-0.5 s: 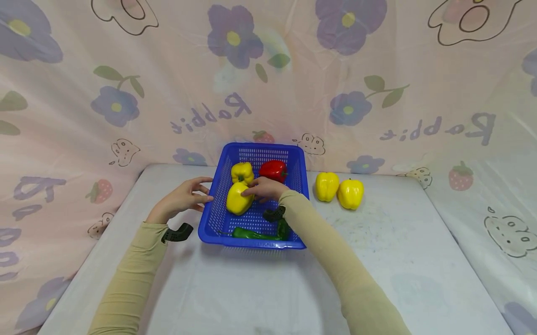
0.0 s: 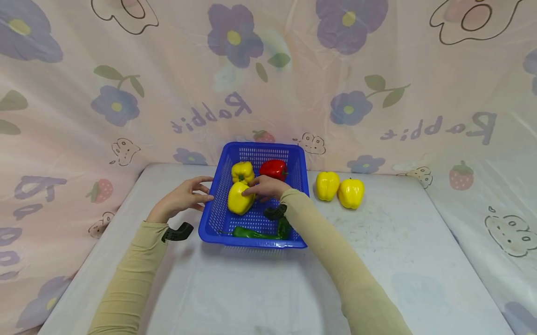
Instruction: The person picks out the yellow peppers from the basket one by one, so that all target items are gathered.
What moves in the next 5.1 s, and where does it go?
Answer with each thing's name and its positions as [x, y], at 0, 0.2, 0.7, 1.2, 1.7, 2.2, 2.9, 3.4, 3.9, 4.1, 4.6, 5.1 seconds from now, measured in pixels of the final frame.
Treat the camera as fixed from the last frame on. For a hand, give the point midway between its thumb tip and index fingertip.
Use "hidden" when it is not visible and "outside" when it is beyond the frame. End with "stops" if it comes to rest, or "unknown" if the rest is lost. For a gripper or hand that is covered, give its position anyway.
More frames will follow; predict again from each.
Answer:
yellow bell pepper: [241, 197] [242, 197] [247, 190] [254, 186] [268, 180] [286, 175] [319, 171] [336, 183] [339, 202] [339, 207] [333, 215] [330, 218]
right hand: [247, 192] [248, 190] [252, 183] [258, 177] [271, 168] [291, 163] [325, 160] [344, 172] [346, 192] [347, 197] [341, 206] [339, 209]

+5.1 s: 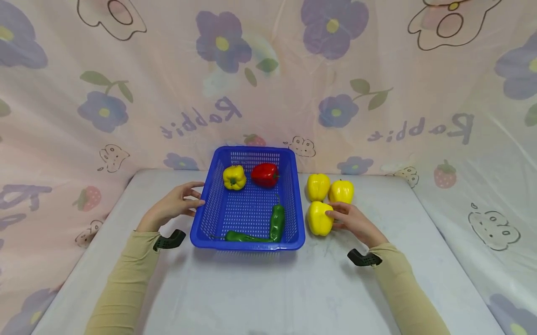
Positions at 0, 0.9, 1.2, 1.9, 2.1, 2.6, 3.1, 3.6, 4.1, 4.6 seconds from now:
right hand: [330, 209] [332, 210] [336, 204] [316, 178] [305, 175] [276, 173] [258, 176] [249, 178] [244, 177] [241, 176]

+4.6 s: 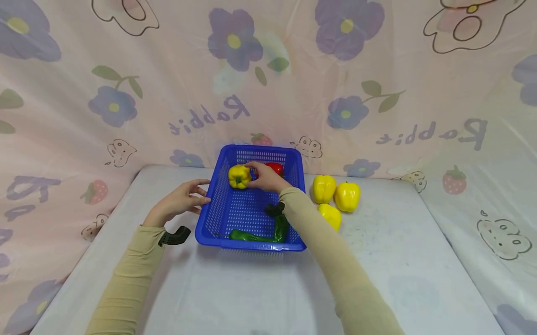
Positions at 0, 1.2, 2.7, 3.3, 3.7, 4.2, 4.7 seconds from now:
yellow bell pepper: [240, 177] [239, 177] [240, 186] [240, 190] [245, 193] [257, 187] [265, 182]
right hand: [247, 175] [245, 175] [244, 185] [242, 184] [245, 189] [258, 183] [267, 178]

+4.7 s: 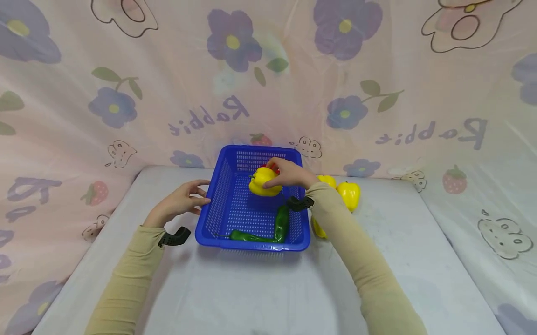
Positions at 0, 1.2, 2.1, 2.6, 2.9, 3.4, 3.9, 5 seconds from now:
yellow bell pepper: [265, 182] [278, 175] [305, 172] [333, 179] [349, 187] [359, 210] [360, 219] [357, 225]
right hand: [266, 178] [284, 170] [315, 166] [346, 175] [363, 182] [372, 204] [374, 214] [370, 222]

